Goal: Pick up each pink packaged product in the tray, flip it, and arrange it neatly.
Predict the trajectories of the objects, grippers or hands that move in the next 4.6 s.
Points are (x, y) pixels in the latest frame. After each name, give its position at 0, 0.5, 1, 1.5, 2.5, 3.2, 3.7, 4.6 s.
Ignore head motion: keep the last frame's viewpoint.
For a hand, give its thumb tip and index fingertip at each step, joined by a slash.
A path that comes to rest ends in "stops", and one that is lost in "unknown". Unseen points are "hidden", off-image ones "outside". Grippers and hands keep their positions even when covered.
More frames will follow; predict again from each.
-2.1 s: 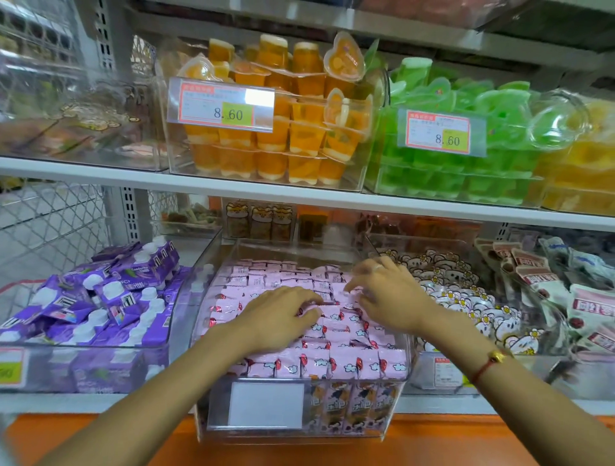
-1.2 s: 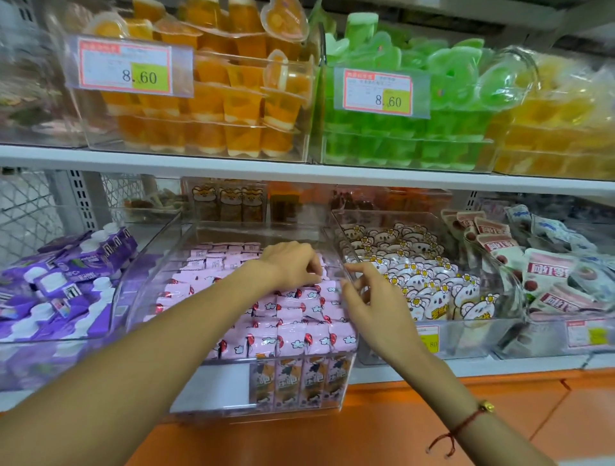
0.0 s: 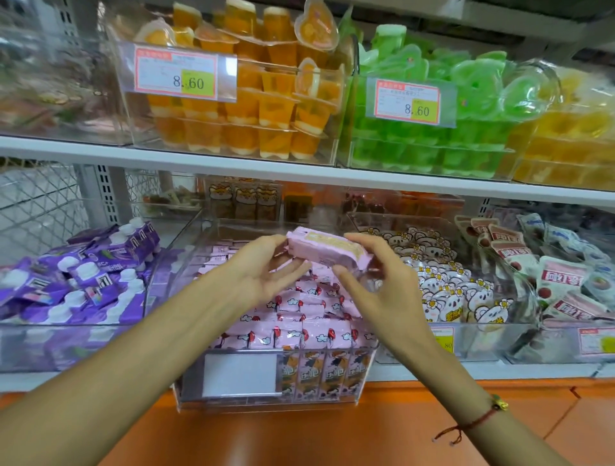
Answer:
pink wrapped snack bar: (328, 250) (351, 244) (368, 238) (342, 276) hidden hidden hidden hidden
pink wrapped snack bar: hidden hidden hidden hidden hidden hidden (231, 261) (248, 225)
left hand: (295, 239)/(302, 242) (324, 230)/(325, 234) (320, 284)/(320, 270) (319, 284)/(317, 283) (192, 267)/(190, 238) (208, 286)/(206, 274) (204, 280)/(204, 260) (201, 278)/(194, 253)
right hand: (334, 268)/(340, 241) (399, 229)/(359, 251) (380, 228)/(385, 223) (340, 267)/(335, 267) (289, 289)/(287, 265) (259, 268)/(256, 260) (232, 260)/(237, 270) (276, 201)/(273, 199)

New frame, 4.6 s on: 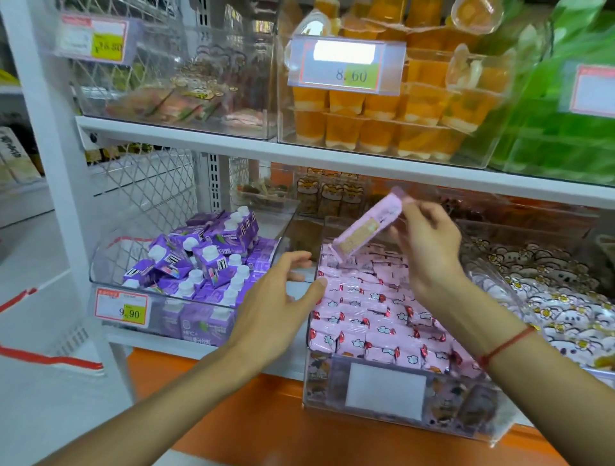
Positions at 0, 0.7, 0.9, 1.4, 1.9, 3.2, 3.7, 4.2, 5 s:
pink wrapped snack bar: (367, 227) (357, 266) (360, 271) (395, 224) (336, 245) hidden hidden hidden hidden
pink wrapped snack bar: hidden hidden hidden hidden hidden (351, 254) (382, 257) (371, 269) (387, 228)
left hand: (326, 277)/(315, 250) (354, 257)/(354, 259) (358, 260)/(358, 258) (318, 274)/(312, 248) (320, 275)/(324, 259) (322, 276)/(327, 263) (365, 306)/(372, 239) (343, 251)/(353, 260) (327, 284)/(315, 256)
right hand: (402, 203)/(399, 201) (387, 261)/(386, 217) (355, 287)/(351, 248) (378, 240)/(401, 230) (328, 246)/(334, 241) (356, 237)/(354, 248) (428, 243)/(409, 245) (390, 274)/(397, 219) (380, 234)/(407, 208)

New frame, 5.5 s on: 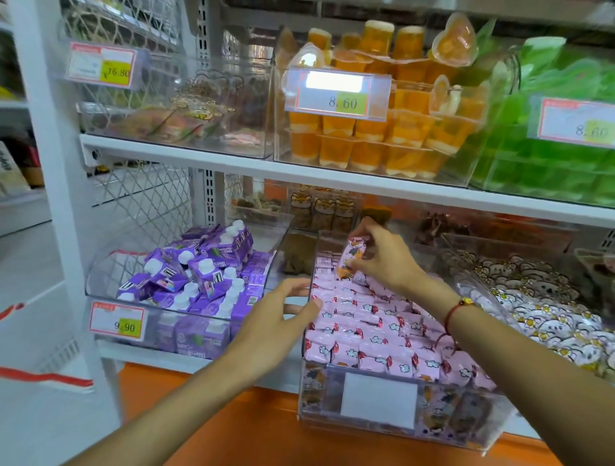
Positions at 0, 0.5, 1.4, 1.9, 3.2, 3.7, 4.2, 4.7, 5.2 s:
pink wrapped snack bar: hidden hidden hidden (364, 259) (407, 263) (406, 257) (358, 273) hidden hidden
left hand: (320, 297)/(320, 279) (320, 299)/(318, 279) (363, 281)/(363, 278) (371, 222)/(361, 225) (391, 265)/(377, 244) (353, 278)/(351, 275) (342, 256)/(355, 252) (354, 279)/(365, 284) (378, 280)/(377, 278)
right hand: (347, 262)/(352, 240) (348, 267)/(335, 259) (400, 304)/(391, 297) (399, 305)/(391, 298) (425, 258)/(414, 248) (406, 251)/(426, 248) (354, 277)/(353, 270) (393, 303)/(380, 291) (392, 306)/(382, 289)

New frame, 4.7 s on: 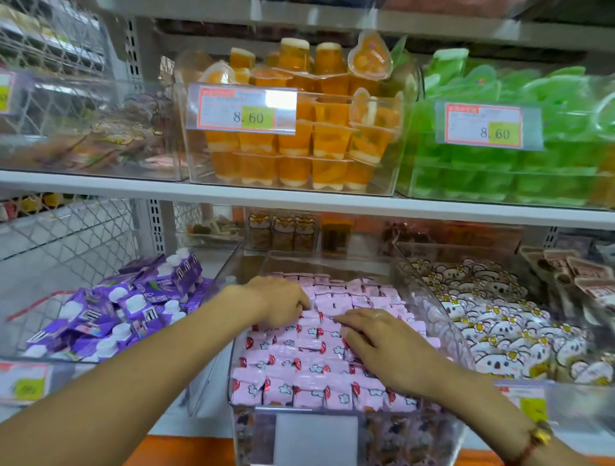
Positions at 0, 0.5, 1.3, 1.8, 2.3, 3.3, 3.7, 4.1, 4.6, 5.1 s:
pink wrapped snack bar: hidden (327, 308) (295, 273) (345, 297) (327, 286) (324, 289) hidden hidden hidden hidden
pink wrapped snack bar: hidden hidden hidden hidden hidden hidden hidden hidden (335, 307) (335, 282)
left hand: (301, 300)/(316, 304) (329, 299)/(329, 296) (271, 247)/(277, 248) (300, 270)/(298, 257) (323, 286)/(296, 263) (245, 317)/(250, 304) (249, 314)/(249, 302) (300, 278)/(315, 264) (344, 308)/(338, 300) (329, 242)/(323, 248)
right hand: (339, 324)/(329, 311) (340, 327)/(331, 308) (346, 304)/(341, 282) (348, 292)/(328, 311) (366, 285)/(343, 284) (319, 294)/(318, 278) (331, 299)/(322, 300) (344, 328)/(337, 310) (347, 328)/(337, 312) (348, 327)/(338, 317)

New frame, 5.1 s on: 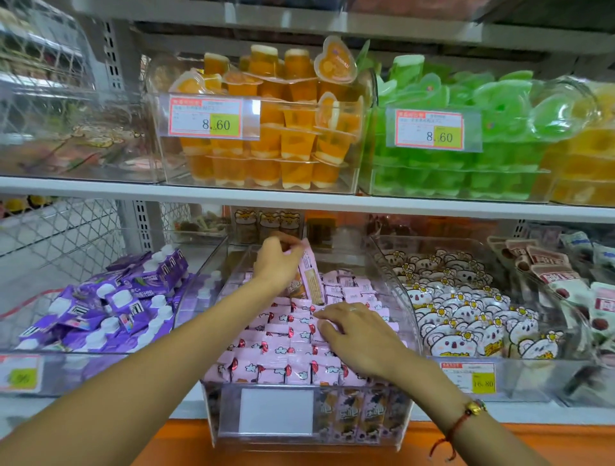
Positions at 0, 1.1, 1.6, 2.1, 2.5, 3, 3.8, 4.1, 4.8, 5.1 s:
pink wrapped snack bar: (309, 273) (335, 259) (315, 271) (309, 267) (290, 276) (328, 265) hidden hidden hidden hidden
pink wrapped snack bar: hidden hidden hidden hidden hidden hidden hidden hidden (331, 297) (333, 279)
left hand: (303, 236)/(298, 241) (303, 291)/(304, 293) (307, 287)/(311, 268) (293, 272)/(301, 273) (281, 285)/(277, 248) (215, 301)/(219, 288) (220, 317)/(220, 292) (282, 277)/(295, 259) (333, 290)/(332, 295) (332, 249)/(328, 255)
right hand: (319, 314)/(312, 305) (337, 251)/(346, 245) (335, 251)/(324, 264) (320, 257)/(314, 264) (292, 293)/(291, 266) (326, 267)/(334, 244) (314, 336)/(317, 312) (323, 320)/(321, 302) (327, 329)/(324, 305) (328, 329)/(324, 306)

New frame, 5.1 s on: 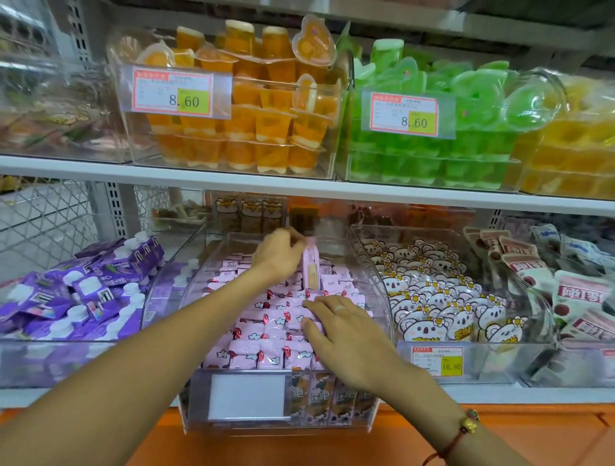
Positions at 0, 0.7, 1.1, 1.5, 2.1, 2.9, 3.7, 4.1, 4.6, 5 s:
pink wrapped snack bar: (311, 266) (288, 276) (298, 274) (297, 272) (322, 258) hidden hidden hidden hidden hidden
pink wrapped snack bar: hidden hidden hidden hidden hidden hidden (330, 277) (318, 241) stops
left hand: (311, 236)/(307, 243) (251, 258)/(261, 259) (278, 250)/(290, 247) (274, 251)/(286, 259) (199, 287)/(196, 272) (220, 268)/(218, 240) (328, 265)/(327, 269) (300, 210)/(302, 215) (285, 217)/(289, 221) (291, 223)/(296, 218)
right hand: (302, 315)/(300, 293) (293, 293)/(299, 261) (319, 261)/(307, 274) (327, 264)/(325, 254) (320, 253)/(318, 233) (352, 283)/(349, 266) (376, 292)/(373, 278) (371, 279)/(375, 267) (311, 245)/(308, 247) (328, 227)/(311, 246)

